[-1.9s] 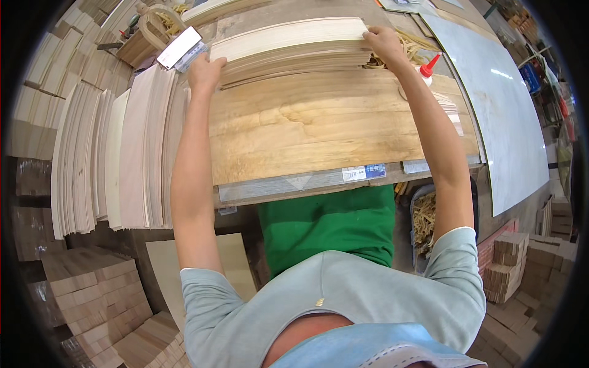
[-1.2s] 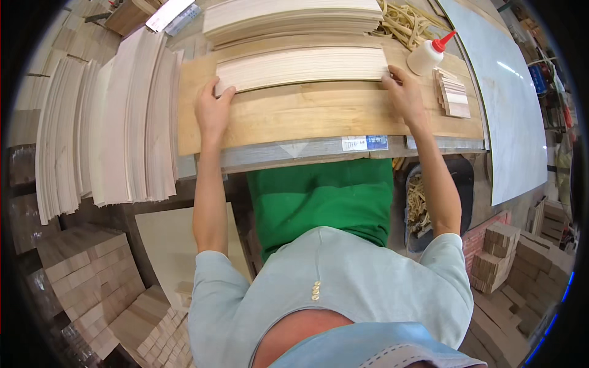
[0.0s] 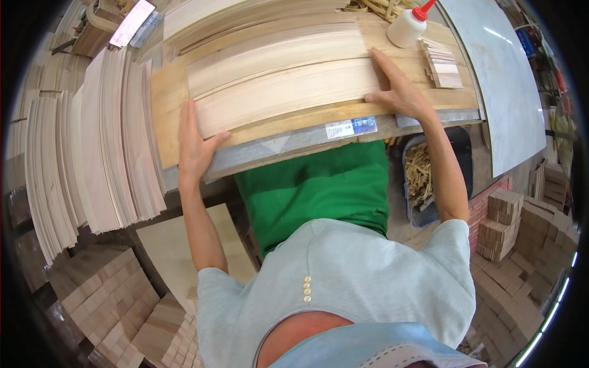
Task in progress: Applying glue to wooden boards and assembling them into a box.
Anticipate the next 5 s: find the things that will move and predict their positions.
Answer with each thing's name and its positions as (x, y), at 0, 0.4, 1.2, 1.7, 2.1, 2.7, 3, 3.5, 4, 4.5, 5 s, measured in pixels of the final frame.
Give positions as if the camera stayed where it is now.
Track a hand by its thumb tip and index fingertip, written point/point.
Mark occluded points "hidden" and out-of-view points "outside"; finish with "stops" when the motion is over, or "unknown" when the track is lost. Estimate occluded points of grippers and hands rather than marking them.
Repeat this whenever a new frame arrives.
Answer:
white glue bottle with red nozzle: (407, 28) (405, 27) (285, 70) (281, 15) (216, 16) (203, 24) (196, 31) (216, 17) outside outside (417, 10)
left hand: (226, 133)/(191, 101) (228, 130)/(194, 96) (290, 71)/(281, 50) (268, 116)/(241, 68) (260, 128)/(240, 78) (260, 129)/(240, 79) (259, 129)/(240, 78) (257, 129)/(240, 79) (253, 130)/(238, 81) unknown
right hand: (371, 90)/(381, 49) (394, 34)/(409, 25) (310, 84)/(303, 34) (297, 15)/(290, 1) (218, 22)/(229, 1) (203, 32)/(210, 8) (200, 40)/(200, 9) (218, 29)/outside (306, 8)/outside (387, 12)/outside (424, 16)/(417, 0)

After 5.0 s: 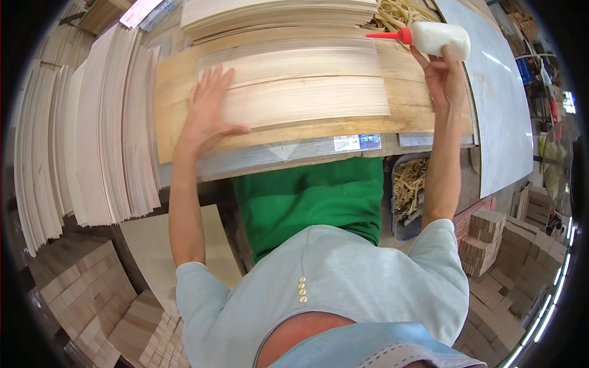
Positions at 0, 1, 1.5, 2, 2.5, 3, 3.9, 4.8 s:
white glue bottle with red nozzle: (438, 40) (236, 48) (256, 46) (361, 48) (431, 65) (440, 65) (429, 60) (442, 102)
left hand: (245, 130)/(229, 72) (232, 128)/(201, 74) (226, 126)/(202, 74) (221, 127)/(200, 75) (216, 129)/(201, 76) (278, 130)/(284, 66) unknown
right hand: (443, 46)/(438, 29) (230, 59)/(239, 28) (253, 54)/(259, 27) (360, 60)/(367, 32) (431, 72)/(436, 53) (443, 66)/(444, 58) (432, 59)/(436, 54) (443, 102)/(446, 93)

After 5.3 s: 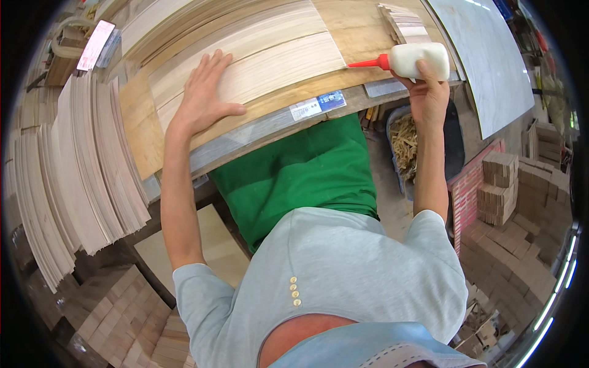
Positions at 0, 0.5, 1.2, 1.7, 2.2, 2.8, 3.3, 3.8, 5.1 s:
white glue bottle with red nozzle: (418, 61) (167, 39) (127, 112) (125, 90) (122, 74) (122, 56) outside outside outside
thin pinkish plywood panel: (74, 166) (74, 166) (74, 166) (74, 166) (74, 166) (74, 166) (74, 166) (81, 153) (239, 64)
left hand: (243, 111)/(230, 56) (261, 101)/(238, 53) (262, 100)/(241, 54) (265, 97)/(242, 52) unknown
right hand: (422, 62)/(421, 49) (187, 22)/(184, 8) (147, 108)/(132, 87) (145, 83)/(130, 68) (138, 64)/(125, 47) (137, 47)/(127, 32) outside outside (335, 29)/(333, 20)

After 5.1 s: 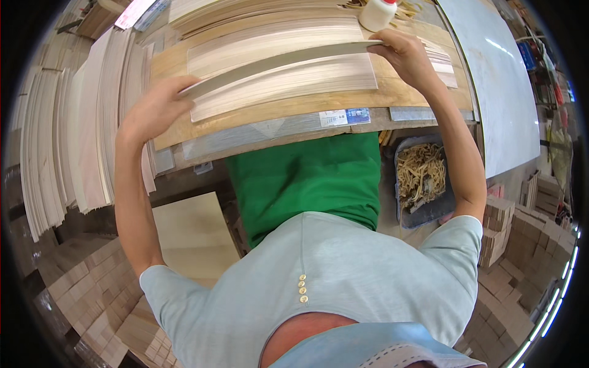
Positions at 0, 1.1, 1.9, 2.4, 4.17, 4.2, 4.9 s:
thin pinkish plywood panel: (281, 61) (272, 48) (291, 48) (290, 47) (293, 46) (293, 46) (266, 51)
small grooved wooden end piece: (441, 66) (441, 66) (441, 66) (437, 70) (385, 61) (384, 61) (378, 61)
left hand: (197, 105)/(199, 84) (196, 74)/(192, 59) (253, 55)/(249, 45) (256, 54)/(248, 48) (255, 53)/(247, 48) (255, 53)/(247, 48) (265, 60)/(263, 24)
right hand: (372, 49)/(372, 40) (371, 39)/(370, 29) (440, 73)/(461, 72) (438, 76)/(456, 78) (394, 69)/(400, 61) (392, 70)/(398, 62) (436, 71)/(458, 70)

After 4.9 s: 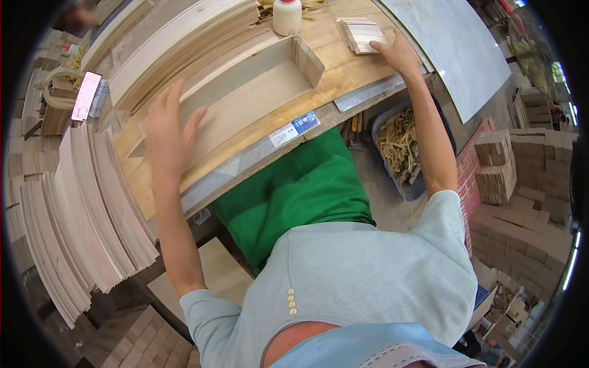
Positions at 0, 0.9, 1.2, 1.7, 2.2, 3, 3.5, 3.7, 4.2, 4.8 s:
long pale wooden side board: (221, 62) (221, 62) (221, 62) (221, 62) (221, 62) (210, 73) (163, 60) (129, 100) (184, 76) (218, 90)
small grooved wooden end piece: (308, 62) (308, 62) (308, 62) (306, 61) (295, 65) (298, 70) stops
small grooved wooden end piece: (366, 37) (380, 36) (241, 111) (144, 175) (145, 169) (143, 175) (141, 180) stops
left hand: (200, 110)/(184, 80) (315, 147)/(307, 120) (239, 143)/(229, 130) (146, 184)/(141, 181) (154, 176)/(146, 173) (187, 101)/(180, 81) (125, 74)/(122, 68) (84, 73)/(92, 59) (228, 164)/(199, 125) (193, 157)/(172, 97)
right hand: (370, 42)/(393, 31) (401, 58)/(394, 44) (320, 108)/(307, 93) (325, 46)/(317, 37) (324, 48)/(316, 37) (377, 53)/(365, 46) (384, 51)/(372, 41) (306, 68)/(291, 32) (294, 114)/(246, 48) (336, 79)/(301, 10)

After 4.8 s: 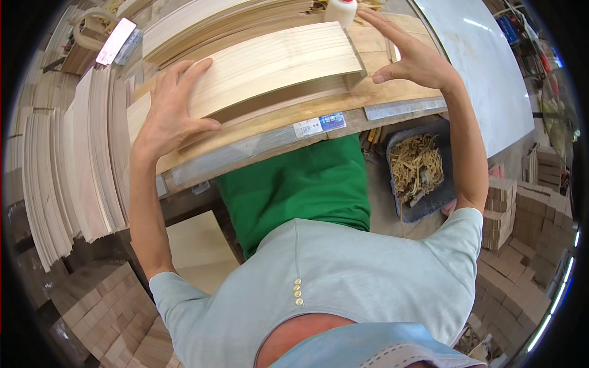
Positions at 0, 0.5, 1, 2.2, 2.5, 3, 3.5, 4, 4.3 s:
long striped wooden side board: (276, 104) (276, 104) (276, 104) (276, 104) (269, 112) (260, 113) (256, 86) (251, 53) (252, 57)
long pale wooden side board: (253, 67) (263, 68) (257, 72) (246, 78) (250, 78) (250, 75) (266, 106) (270, 108) (274, 107)
small grooved wooden end piece: (354, 78) (354, 78) (354, 78) (354, 78) (343, 82) (350, 81) (358, 65) (364, 53) (361, 52)
small grooved wooden end piece: (155, 138) (155, 138) (155, 138) (155, 138) (163, 153) (164, 149) (160, 135) (156, 119) (154, 127)
left hand: (214, 127)/(209, 63) (226, 124)/(223, 61) (228, 124)/(219, 63) (161, 153)/(151, 94) (144, 121)/(160, 120) (139, 124)/(158, 119) (144, 152)/(158, 142) (177, 153)/(153, 99) (181, 154)/(150, 107)
right hand: (373, 88)/(358, 13) (362, 86)/(344, 25) (360, 85)/(339, 28) (363, 79)/(347, 29) (363, 44)/(351, 53) (353, 40)/(341, 51) (376, 66)/(360, 71) (371, 85)/(357, 29) (377, 67)/(368, 24)

